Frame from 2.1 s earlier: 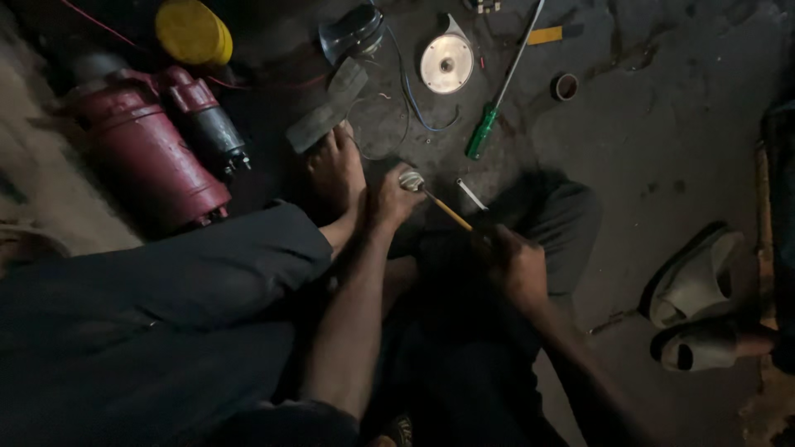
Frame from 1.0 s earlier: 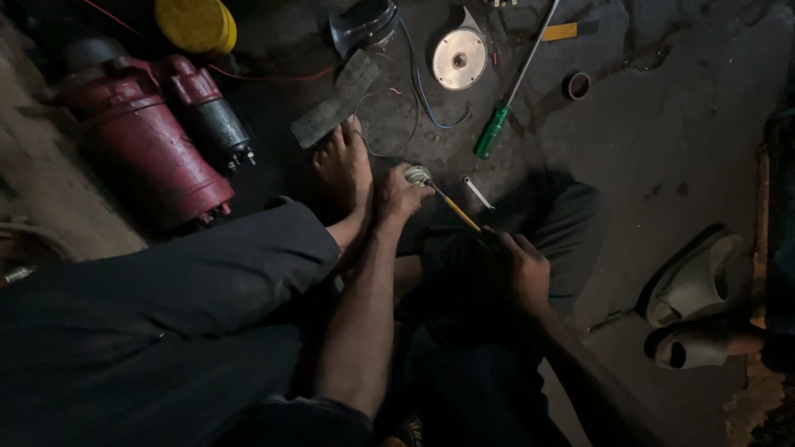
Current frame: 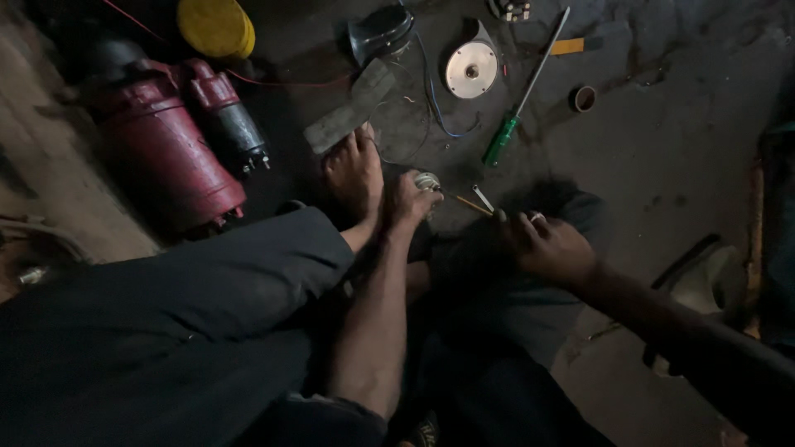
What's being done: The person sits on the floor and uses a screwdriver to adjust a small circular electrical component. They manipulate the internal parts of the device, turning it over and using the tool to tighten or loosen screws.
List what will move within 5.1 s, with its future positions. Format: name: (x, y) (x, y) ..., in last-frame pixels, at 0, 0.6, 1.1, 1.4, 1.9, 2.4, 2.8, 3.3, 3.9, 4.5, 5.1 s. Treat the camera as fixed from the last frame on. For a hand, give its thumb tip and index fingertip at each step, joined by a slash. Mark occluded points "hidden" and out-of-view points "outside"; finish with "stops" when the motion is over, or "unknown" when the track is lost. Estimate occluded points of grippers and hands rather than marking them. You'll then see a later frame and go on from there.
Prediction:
round metal horn housing: (427, 183) (452, 158) (478, 172) (447, 205) (430, 221) (412, 233) (407, 240) (410, 244) (414, 255) (438, 249) (421, 252)
yellow-shaft screwdriver with green handle: (489, 214) (505, 196) (521, 204) (497, 222) (487, 233) (476, 237) (473, 241) (472, 247) (474, 251) (548, 166) (514, 169)
long steel screwdriver with green handle: (529, 87) (529, 87) (529, 87) (529, 87) (529, 87) (529, 87) (529, 87) (529, 87) (529, 87) (529, 87) (514, 189)
left hand: (452, 189)/(437, 172) (478, 160)/(458, 144) (506, 173)/(494, 162) (469, 210)/(457, 201) (453, 223)/(442, 213) (439, 233)/(430, 225) (433, 239)/(423, 229) (435, 246)/(426, 237) (438, 257)/(427, 246) (470, 246)/(454, 234) (451, 249)/(426, 230)
right hand: (514, 243)/(499, 213) (524, 215)/(513, 186) (561, 209)/(545, 189) (528, 254)/(527, 238) (533, 269)/(520, 249) (498, 274)/(494, 243) (505, 283)/(487, 258) (490, 283)/(478, 258) (505, 302)/(498, 286) (523, 205)/(556, 181) (469, 201)/(515, 191)

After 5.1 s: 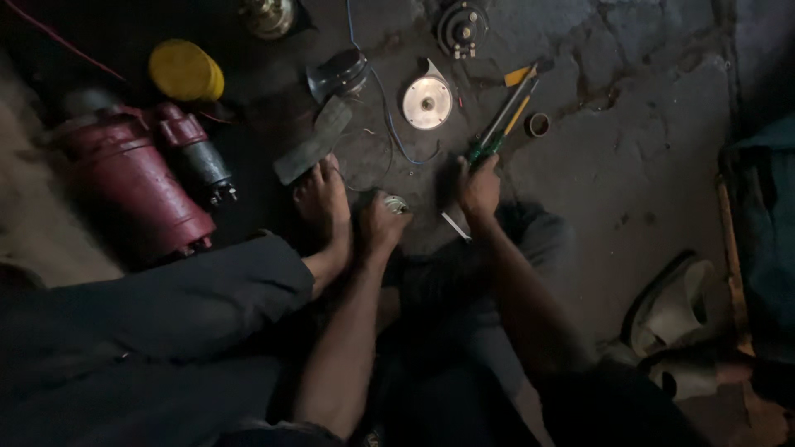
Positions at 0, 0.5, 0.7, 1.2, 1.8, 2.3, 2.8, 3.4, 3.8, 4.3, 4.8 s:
round metal horn housing: (395, 205) (394, 201) (397, 201) (404, 218) (411, 230) (419, 238) (424, 243) (428, 242) stops
long steel screwdriver with green handle: (499, 119) (497, 193) (472, 245) (482, 252) (496, 254) (492, 259) (496, 259) (495, 261) (494, 252) stops
left hand: (430, 198)/(401, 180) (420, 202)/(387, 179) (420, 193)/(395, 178) (425, 213)/(399, 196) (433, 230)/(406, 211) (443, 237)/(417, 219) (446, 238)/(420, 222) (450, 242)/(423, 223) (443, 245)/(418, 215) (445, 244)/(426, 226) (446, 244)/(425, 222)
right hand: (447, 136)/(501, 126) (510, 243)/(535, 220) (503, 283)/(507, 262) (515, 289)/(513, 268) (516, 291)/(512, 272) (519, 297)/(516, 275) (526, 298)/(517, 280) (516, 295)/(509, 274) (514, 282)/(508, 269) (511, 275)/(501, 263) (514, 282)/(500, 266)

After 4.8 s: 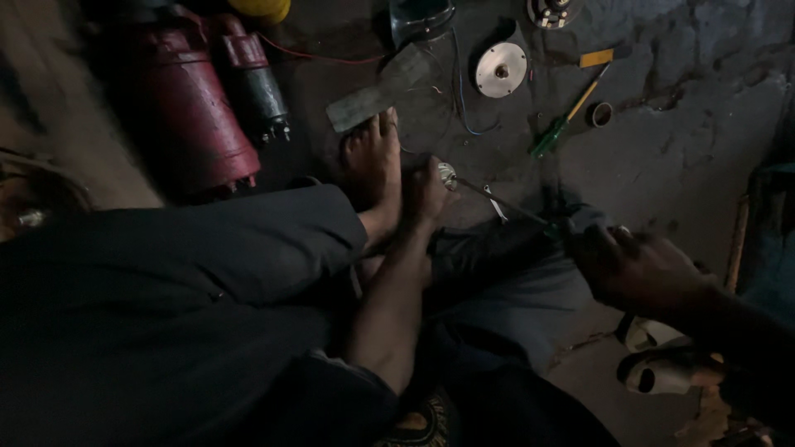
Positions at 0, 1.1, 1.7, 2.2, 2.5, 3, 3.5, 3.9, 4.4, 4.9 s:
round metal horn housing: (447, 176) (445, 167) (444, 159) (446, 153) (450, 153) (454, 149) (453, 147) (448, 142) stops
long steel screwdriver with green handle: (529, 216) (520, 204) (519, 193) (519, 187) (521, 185) (522, 180) (523, 181) (515, 171) (514, 169) (511, 160)
left hand: (471, 184)/(444, 141) (474, 172)/(444, 133) (470, 156)/(441, 116) (473, 156)/(445, 110) (475, 151)/(448, 112) (492, 142)/(455, 90) (483, 151)/(452, 100) (472, 142)/(448, 111) (476, 145)/(451, 104) (471, 139)/(445, 92)
right hand: (585, 262)/(565, 232) (573, 240)/(557, 229) (563, 223)/(557, 207) (565, 219)/(557, 202) (570, 214)/(567, 200) (567, 199)/(566, 192) (557, 198)/(554, 200) (556, 192)/(543, 173) (548, 188)/(537, 179) (550, 181)/(536, 165)

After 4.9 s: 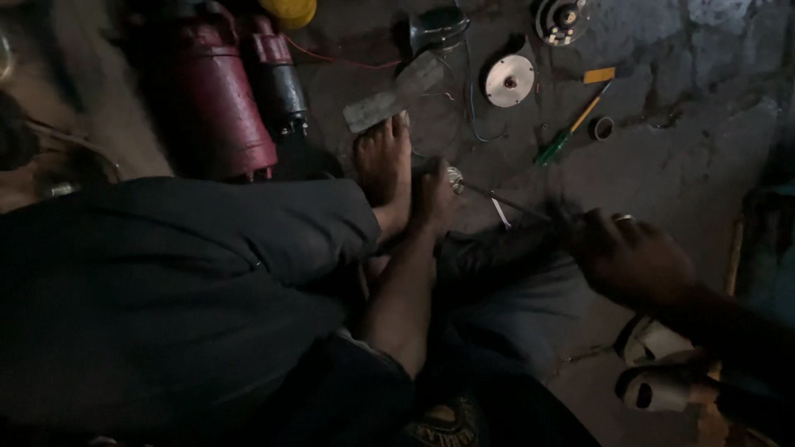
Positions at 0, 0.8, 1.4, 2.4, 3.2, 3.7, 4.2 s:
round metal horn housing: (455, 180) (453, 183) (453, 183) (452, 183) (457, 183) (465, 183) (472, 186)
left hand: (483, 186)/(453, 126) (481, 189)/(453, 139) (475, 181)/(449, 140) (494, 187)/(456, 133) (484, 181)/(460, 147) (519, 175)/(467, 131) (505, 169)/(466, 142)
right hand: (586, 246)/(566, 223) (570, 246)/(561, 232) (564, 249)/(543, 223) (560, 227)/(556, 216) (560, 239)/(560, 236) (564, 244)/(546, 218) (571, 261)/(553, 231)

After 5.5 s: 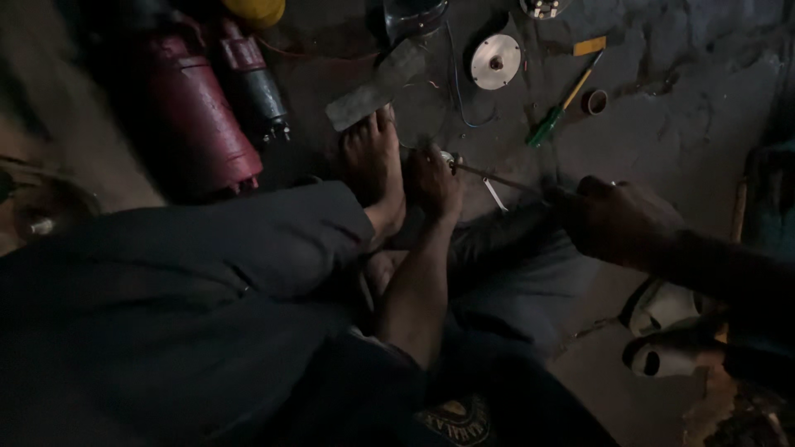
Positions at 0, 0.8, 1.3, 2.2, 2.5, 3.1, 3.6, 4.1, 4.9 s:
long steel screwdriver with green handle: (532, 190) (535, 193) (533, 206) (519, 232) (528, 220) (531, 212) (528, 208) (534, 206) (537, 208)
left hand: (474, 119)/(426, 97) (470, 140)/(429, 113) (471, 132)/(433, 115) (474, 127)/(432, 124) (473, 135)/(434, 126) (471, 150)/(432, 136) (470, 144)/(430, 129) (479, 137)/(432, 113) (482, 137)/(434, 115)
right hand: (572, 221)/(544, 192) (586, 226)/(562, 194) (578, 241)/(552, 209) (561, 286)/(545, 248) (577, 268)/(562, 238) (575, 243)/(559, 230) (571, 236)/(545, 195) (573, 221)/(560, 211) (586, 241)/(579, 227)

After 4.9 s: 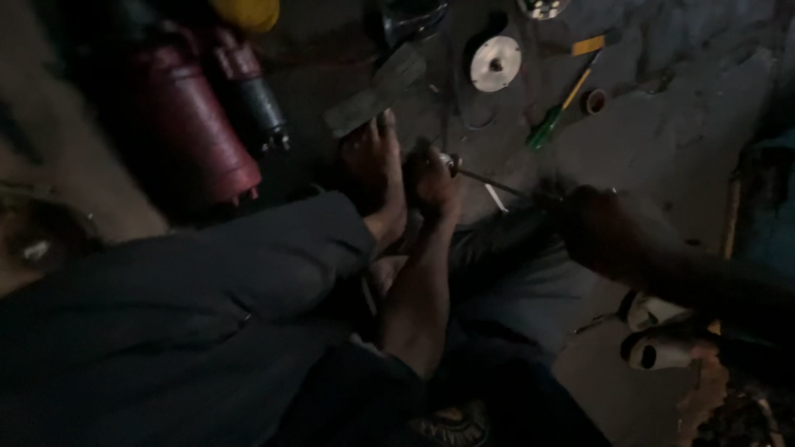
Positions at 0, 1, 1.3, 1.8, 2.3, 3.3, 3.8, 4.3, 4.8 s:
round metal horn housing: (448, 163) (444, 153) (441, 152) (441, 153) (438, 153) (440, 151) (441, 149) (458, 149) (485, 133)
long steel screwdriver with green handle: (527, 196) (514, 220) (513, 217) (525, 185) (521, 179) (527, 182) (526, 177) (578, 141) (606, 111)
left hand: (472, 127)/(424, 105) (462, 126)/(424, 113) (462, 121)/(415, 100) (462, 121)/(415, 97) (460, 116)/(406, 92) (463, 110)/(410, 89) (462, 120)/(422, 101) (480, 93)/(478, 107) (486, 89)/(531, 91)
right hand: (576, 227)/(568, 214) (548, 281)/(527, 248) (547, 268)/(534, 236) (576, 232)/(545, 201) (557, 201)/(544, 183) (561, 195)/(553, 182) (570, 206)/(556, 181) (612, 178)/(596, 171) (591, 118)/(627, 116)

